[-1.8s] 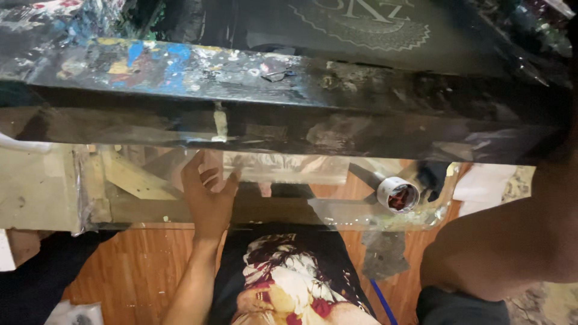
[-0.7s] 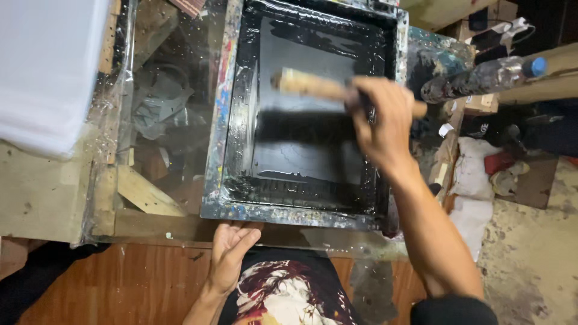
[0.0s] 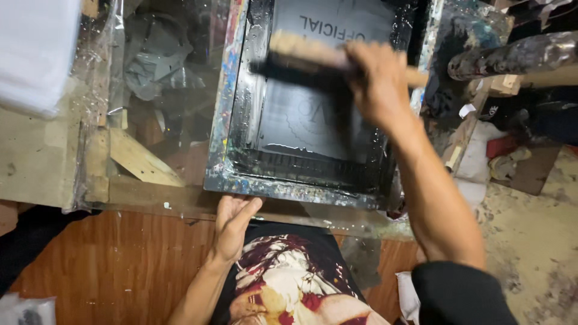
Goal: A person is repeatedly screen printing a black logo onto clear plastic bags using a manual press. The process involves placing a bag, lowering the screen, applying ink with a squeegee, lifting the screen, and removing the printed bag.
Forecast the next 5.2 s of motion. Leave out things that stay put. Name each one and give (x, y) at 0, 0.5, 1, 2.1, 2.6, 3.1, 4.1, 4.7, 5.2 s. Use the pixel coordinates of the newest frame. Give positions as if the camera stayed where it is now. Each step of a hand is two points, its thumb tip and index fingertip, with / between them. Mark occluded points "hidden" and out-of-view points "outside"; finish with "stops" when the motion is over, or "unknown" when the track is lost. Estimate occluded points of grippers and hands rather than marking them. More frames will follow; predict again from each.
paint-splattered screen printing frame: (321, 90) (322, 81) (320, 77) (319, 78) hidden hidden (451, 12) (406, 42) (344, 85)
wooden squeegee: (345, 63) (332, 151) (314, 148) (378, 142) hidden hidden hidden hidden (429, 120)
clear plastic bag: (334, 159) (334, 159) (334, 159) (334, 159) (334, 159) (348, 134) (418, 196) (145, 178) outside
left hand: (256, 207)/(234, 215) (258, 197)/(249, 188) (257, 192)/(247, 185) (259, 234)/(236, 210) (254, 187)/(218, 159) (246, 162)/(235, 157) (249, 178)/(253, 188) (69, 226)/(62, 223) (192, 249)/(183, 230)
right hand: (352, 79)/(342, 56) (336, 167)/(333, 141) (314, 159)/(312, 139) (395, 150)/(400, 123) unknown

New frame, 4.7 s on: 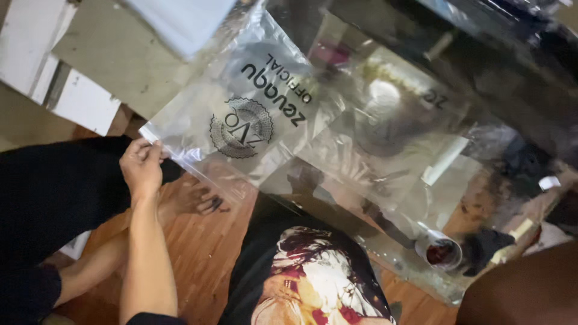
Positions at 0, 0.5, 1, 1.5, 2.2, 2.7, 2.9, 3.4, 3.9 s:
paint-splattered screen printing frame: (498, 81) (435, 86) (433, 84) (406, 95) (402, 94) (404, 92) (400, 95) (405, 99) (404, 94)
wooden squeegee: hidden (509, 129) (445, 173) (471, 107) outside outside (489, 39) (407, 176) (405, 136)
clear plastic bag: (248, 113) (177, 135) hidden hidden hidden hidden hidden hidden hidden
left hand: (160, 149)/(157, 145) (258, 180)/(256, 165) (331, 193)/(323, 183) (315, 183)/(298, 188) (315, 182)/(301, 188) (316, 183)/(302, 190) (316, 185)/(301, 192) (320, 186)/(314, 175) (315, 192)/(312, 181)

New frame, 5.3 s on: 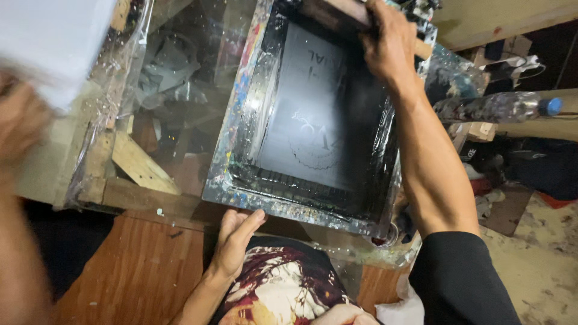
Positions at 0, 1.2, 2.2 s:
paint-splattered screen printing frame: (318, 108) (324, 112) (364, 116)
wooden squeegee: (366, 20) (339, 122) (384, 203)
left hand: (260, 218)/(245, 230) (263, 221)/(244, 232) (269, 244)/(268, 234)
right hand: (365, 47)/(366, 12) (350, 132)/(344, 115) (412, 220)/(407, 196)

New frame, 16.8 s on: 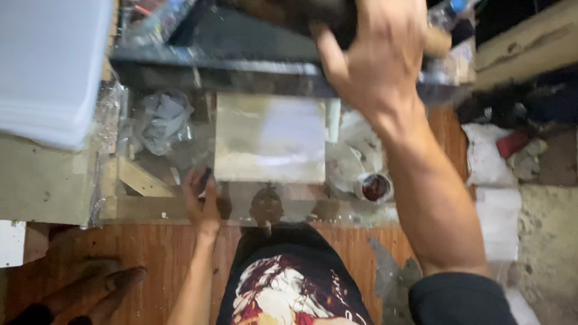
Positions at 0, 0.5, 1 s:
paint-splattered screen printing frame: hidden (270, 72) (278, 91)
wooden squeegee: hidden (303, 115) (280, 137)
left hand: (209, 187)/(193, 175) (225, 187)/(223, 183) (234, 193)/(232, 196)

